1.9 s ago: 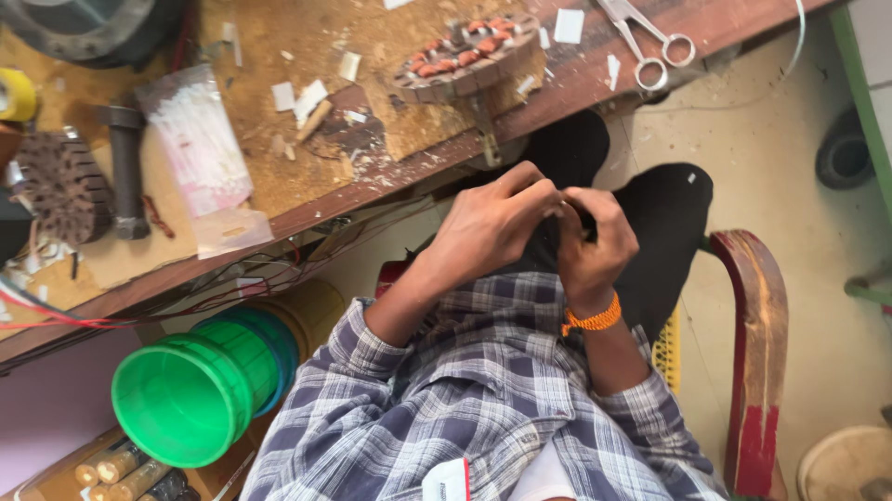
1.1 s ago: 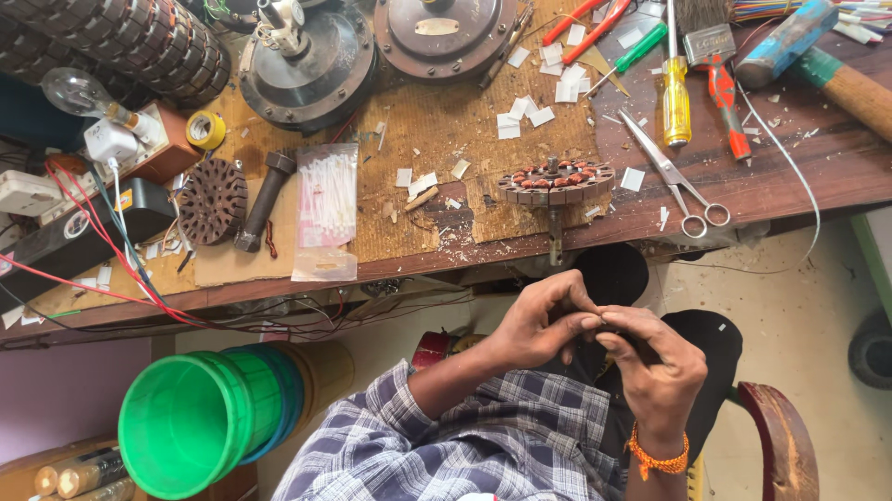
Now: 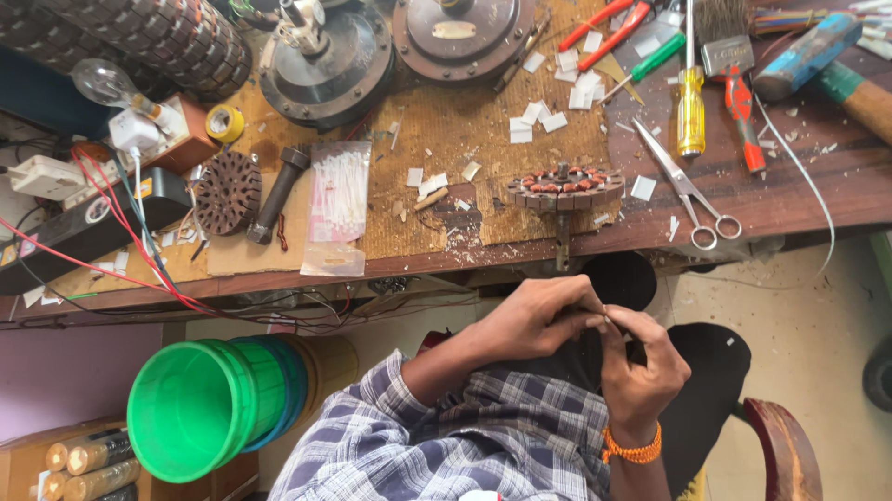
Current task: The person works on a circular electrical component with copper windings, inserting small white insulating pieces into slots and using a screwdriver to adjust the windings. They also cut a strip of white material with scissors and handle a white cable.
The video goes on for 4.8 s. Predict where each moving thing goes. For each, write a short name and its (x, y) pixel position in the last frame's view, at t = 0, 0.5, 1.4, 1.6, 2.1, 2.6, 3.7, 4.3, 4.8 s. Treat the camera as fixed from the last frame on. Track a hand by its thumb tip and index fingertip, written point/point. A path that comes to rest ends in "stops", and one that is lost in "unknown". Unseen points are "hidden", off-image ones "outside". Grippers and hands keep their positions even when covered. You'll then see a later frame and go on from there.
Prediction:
round stator with copper windings: (564, 189) (564, 189) (564, 189) (611, 265) (606, 278) (615, 262) (635, 259) (632, 253) (620, 256)
small folded white insulating piece: hidden (619, 375) (645, 401) (673, 405) (644, 295) (631, 273) (641, 267) (647, 262) (623, 278)
left hand: (595, 321)/(594, 313) (615, 384)/(626, 364) (607, 350)/(615, 325) (598, 271)/(608, 238) (595, 279)/(610, 253) (603, 270)/(616, 246) (628, 279)/(622, 253) (635, 276)/(612, 253) (610, 281)/(615, 249)
right hand: (604, 316)/(620, 313) (626, 373)/(630, 369) (649, 400)/(654, 393) (671, 405)/(679, 401) (651, 295)/(662, 292) (637, 266)/(641, 266) (661, 277)/(653, 269) (664, 277)/(649, 263) (650, 286)/(632, 269)

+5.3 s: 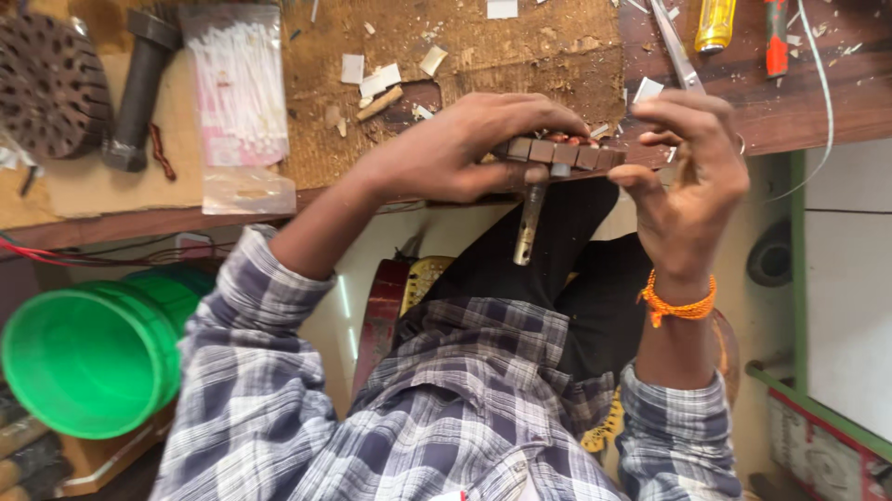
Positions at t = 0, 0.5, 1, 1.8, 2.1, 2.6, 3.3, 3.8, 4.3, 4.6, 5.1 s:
round stator with copper windings: (555, 153) (587, 133) (605, 131) (588, 140) (586, 144) (591, 163) (555, 123) (564, 118) (580, 151) (580, 152) (579, 132)
small folded white insulating piece: (560, 170) (599, 149) (610, 145) (592, 157) (588, 163) (595, 185) (561, 137) (572, 133) hidden hidden hidden
left hand: (537, 179)/(578, 125) (577, 166)/(579, 97) (602, 159)/(583, 107) (580, 182)/(568, 119) (590, 182)/(573, 123) (574, 195)/(585, 145) (551, 141)/(541, 106) (565, 144)/(555, 98) (571, 178)/(570, 133) (564, 193)/(566, 141) (563, 172)/(569, 122)
right hand: (606, 179)/(643, 110) (589, 168)/(611, 113) (597, 154)/(619, 100) (585, 152)/(612, 107) (586, 162)/(611, 118) (599, 181)/(619, 121) (572, 160)/(594, 82) (574, 131)/(598, 87) (595, 160)/(629, 118) (591, 178)/(639, 123) (591, 152)/(622, 112)

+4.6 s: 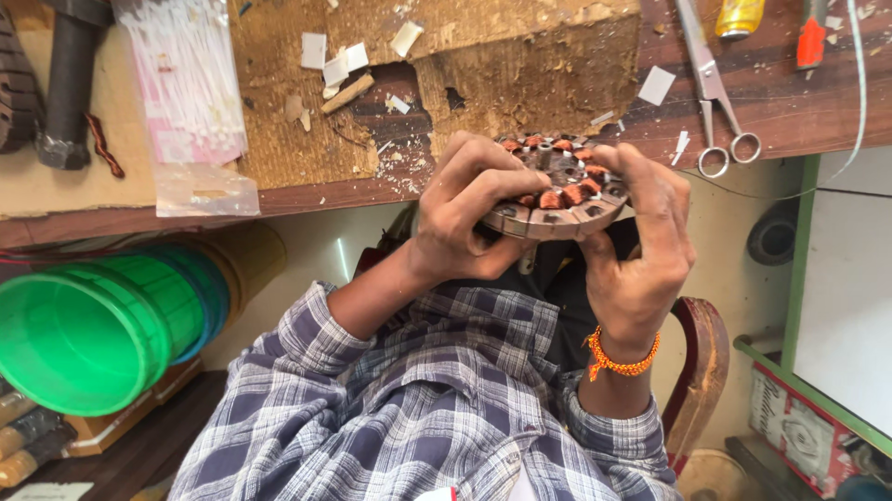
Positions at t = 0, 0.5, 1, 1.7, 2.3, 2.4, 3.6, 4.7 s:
round stator with copper windings: (555, 188) (554, 170) (543, 139) (542, 114) (535, 112) (543, 131) (523, 170) (557, 80)
left hand: (540, 221)/(542, 171) (538, 203)/(544, 154) (529, 189)/(526, 128) (541, 148)/(563, 70) (537, 159)/(560, 91) (529, 175)/(557, 101) (503, 198)/(506, 162) (535, 124)/(545, 73)
right hand: (566, 216)/(623, 154) (569, 181)/(605, 139) (563, 139)/(578, 131) (575, 141)/(584, 137) (565, 141)/(564, 136) (562, 152)/(585, 153) (572, 210)/(592, 150) outside

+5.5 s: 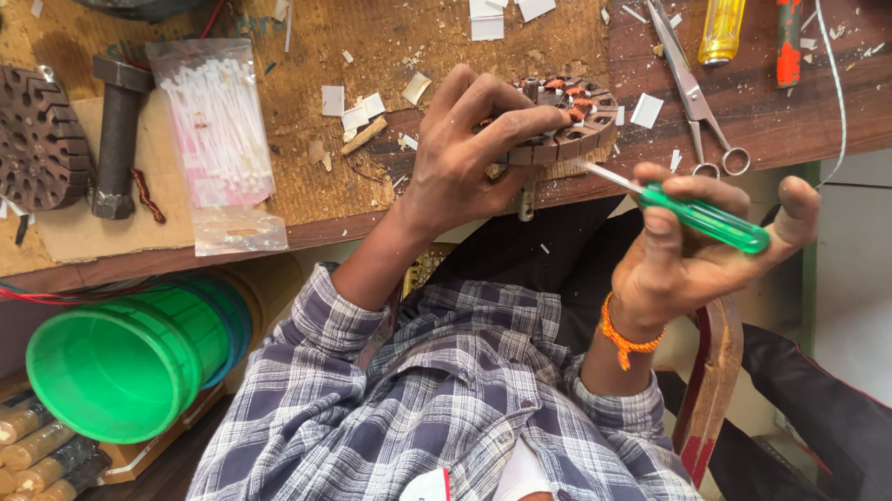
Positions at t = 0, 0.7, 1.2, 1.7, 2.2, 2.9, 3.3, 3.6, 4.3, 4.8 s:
round stator with copper windings: (560, 121) (559, 121) (571, 119) (585, 132) (580, 126) (588, 131) (586, 134) (593, 140) (606, 152) (585, 149)
green-handled screwdriver: (679, 210) (653, 216) (656, 215) (711, 212) (681, 225) (631, 271) (628, 268) (645, 285) (656, 271) (669, 287)
left hand: (538, 157)/(561, 112) (545, 155)/(572, 111) (571, 153)/(595, 107) (542, 151)/(597, 108) (537, 136)/(572, 105) (555, 156)/(603, 128) (561, 163)/(601, 134) (571, 164)/(601, 137) (584, 169)/(598, 148) (561, 200)/(583, 152)
right hand: (661, 205)/(795, 197) (614, 204)/(728, 205) (635, 195)/(709, 197) (683, 212)/(741, 191) (656, 220)/(708, 205) (610, 253)/(642, 242) (612, 257)/(643, 240) (622, 271)/(663, 250) (617, 260)/(647, 237) (642, 254)/(671, 233)

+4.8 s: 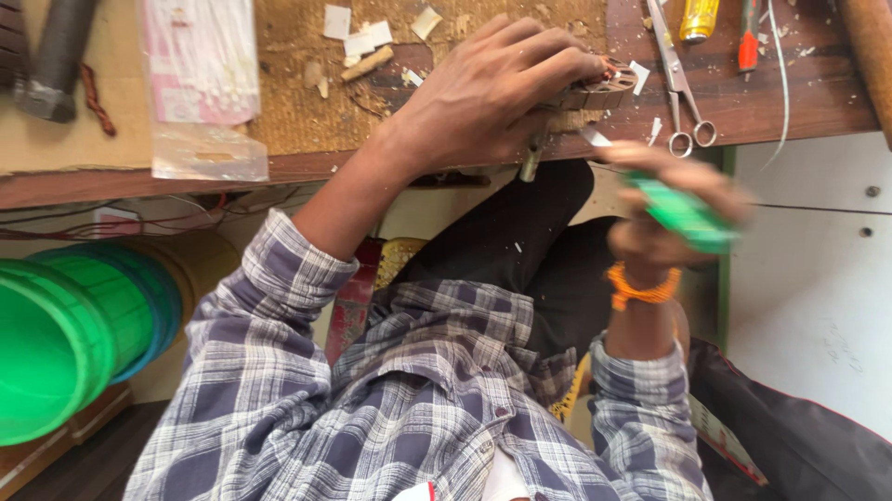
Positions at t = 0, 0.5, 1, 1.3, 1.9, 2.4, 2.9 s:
round stator with copper windings: (583, 84) (569, 76) (578, 67) (569, 74) (539, 24) (582, 34) (563, 48)
left hand: (563, 124)/(594, 65) (519, 119)/(567, 52) (517, 111)/(560, 60) (513, 107)/(549, 61) (515, 56)/outside (543, 72)/(568, 8) (328, 10)/outside
right hand: (642, 168)/(670, 144) (676, 15)/outside (588, 85)/(604, 12) (580, 97)/(586, 12) (696, 130)/(692, 78) (714, 221)/(702, 213) (657, 219)/(646, 213)

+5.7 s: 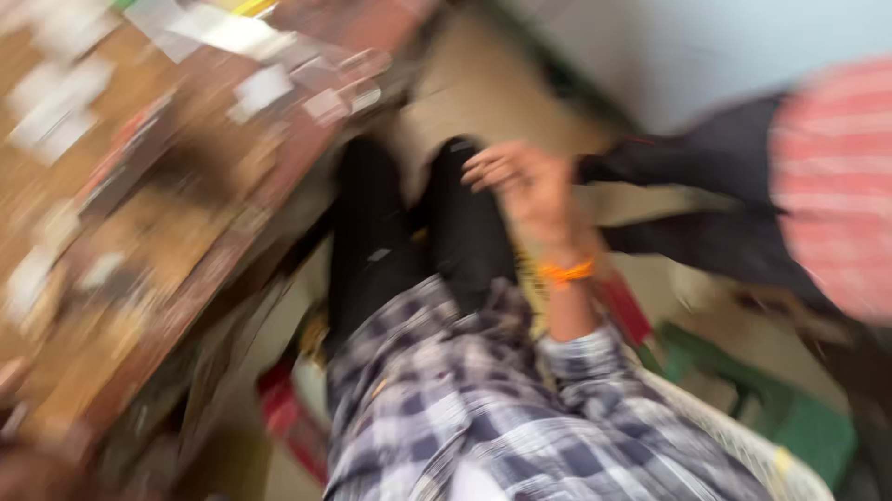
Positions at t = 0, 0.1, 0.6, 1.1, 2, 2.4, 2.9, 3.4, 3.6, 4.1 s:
steel scissors: (314, 72) (314, 72) (310, 70) (431, 166) (443, 232) (479, 207) (459, 209) (466, 224) (464, 237) (458, 211)
square white insulating piece: hidden outside (373, 305) (368, 220) (349, 214) (397, 234) (401, 255) (393, 266) stops
right hand: (489, 161)/(479, 171) (472, 124)/(461, 125) (360, 105)/(340, 45) (429, 259)/(406, 222) (450, 313)/(432, 290) (414, 251)/(427, 209) (405, 266)/(409, 213) (405, 268)/(420, 240) (402, 275)/(417, 249) (404, 270)/(406, 241)

